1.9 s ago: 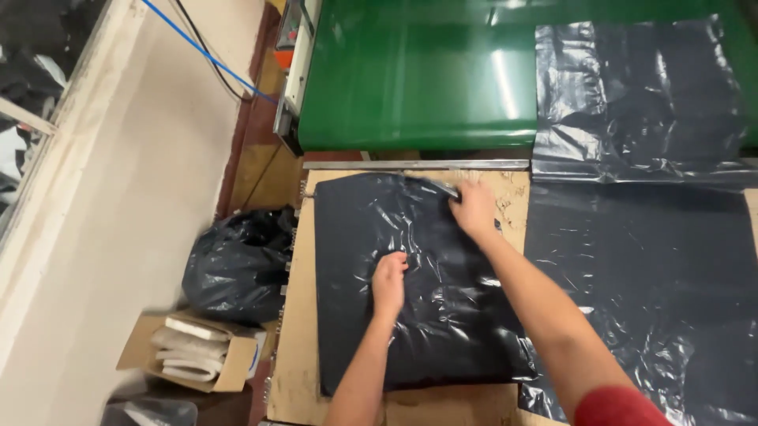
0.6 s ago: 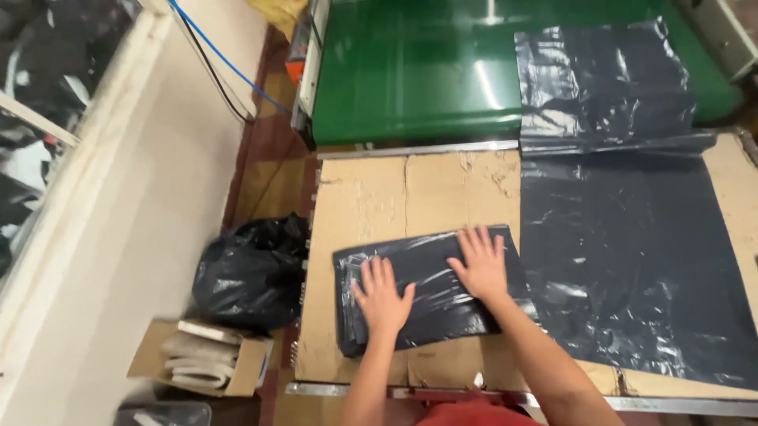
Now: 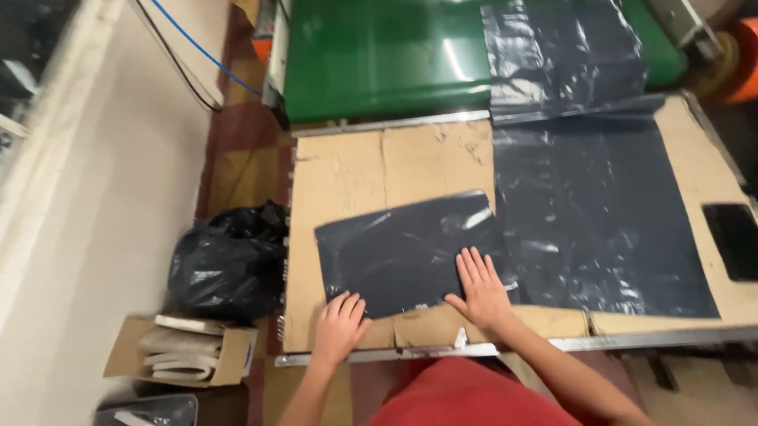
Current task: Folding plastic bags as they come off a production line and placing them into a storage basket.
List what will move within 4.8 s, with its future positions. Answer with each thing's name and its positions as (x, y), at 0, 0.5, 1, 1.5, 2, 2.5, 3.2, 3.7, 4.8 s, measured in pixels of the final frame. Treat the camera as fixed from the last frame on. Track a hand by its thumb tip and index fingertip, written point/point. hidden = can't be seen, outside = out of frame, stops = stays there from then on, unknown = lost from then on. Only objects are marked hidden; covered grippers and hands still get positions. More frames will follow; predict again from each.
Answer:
black plastic bag: (409, 256) (423, 286) (418, 274) (398, 272) stops
black plastic bag: (586, 160) (586, 160) (586, 160) (566, 171) (560, 154) (589, 228) (544, 213) (542, 222) (555, 257)
left hand: (366, 317)/(360, 304) (407, 284)/(412, 296) (370, 260)/(363, 266) (537, 285)/(530, 250) (527, 295)/(532, 247) (546, 293)/(547, 296) (518, 122)/(498, 142) (548, 162)/(533, 146) (503, 225)/(490, 212)
right hand: (440, 300)/(451, 258) (444, 342)/(434, 333) (496, 291)/(493, 291) (665, 252)/(704, 261) (685, 190)/(693, 187) outside (660, 135)/(660, 139) (631, 143)/(657, 136) (698, 260)/(679, 242)

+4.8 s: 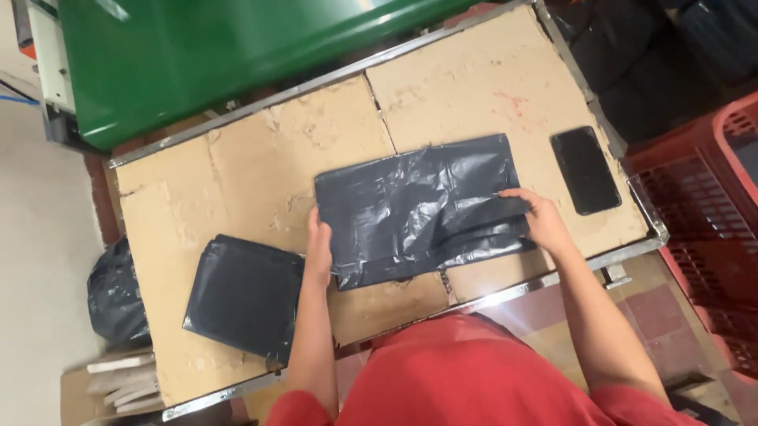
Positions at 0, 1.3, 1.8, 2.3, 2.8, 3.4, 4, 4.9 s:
black plastic bag: (423, 211) (439, 221) (487, 210) (492, 208) (492, 220) (237, 306) (216, 310) (275, 334)
left hand: (324, 220)/(316, 204) (428, 314)/(421, 309) (427, 187)/(423, 199) (451, 189)/(432, 180) (433, 242)/(422, 238) (188, 299)/(184, 302) (216, 303)/(182, 286) (266, 299)/(258, 288)
right hand: (520, 205)/(501, 190) (440, 295)/(421, 265) (517, 247)/(509, 259) (520, 237)/(524, 247) (511, 229)/(513, 219) (268, 307)/(275, 302) (259, 363)/(242, 354) (291, 307)/(304, 255)

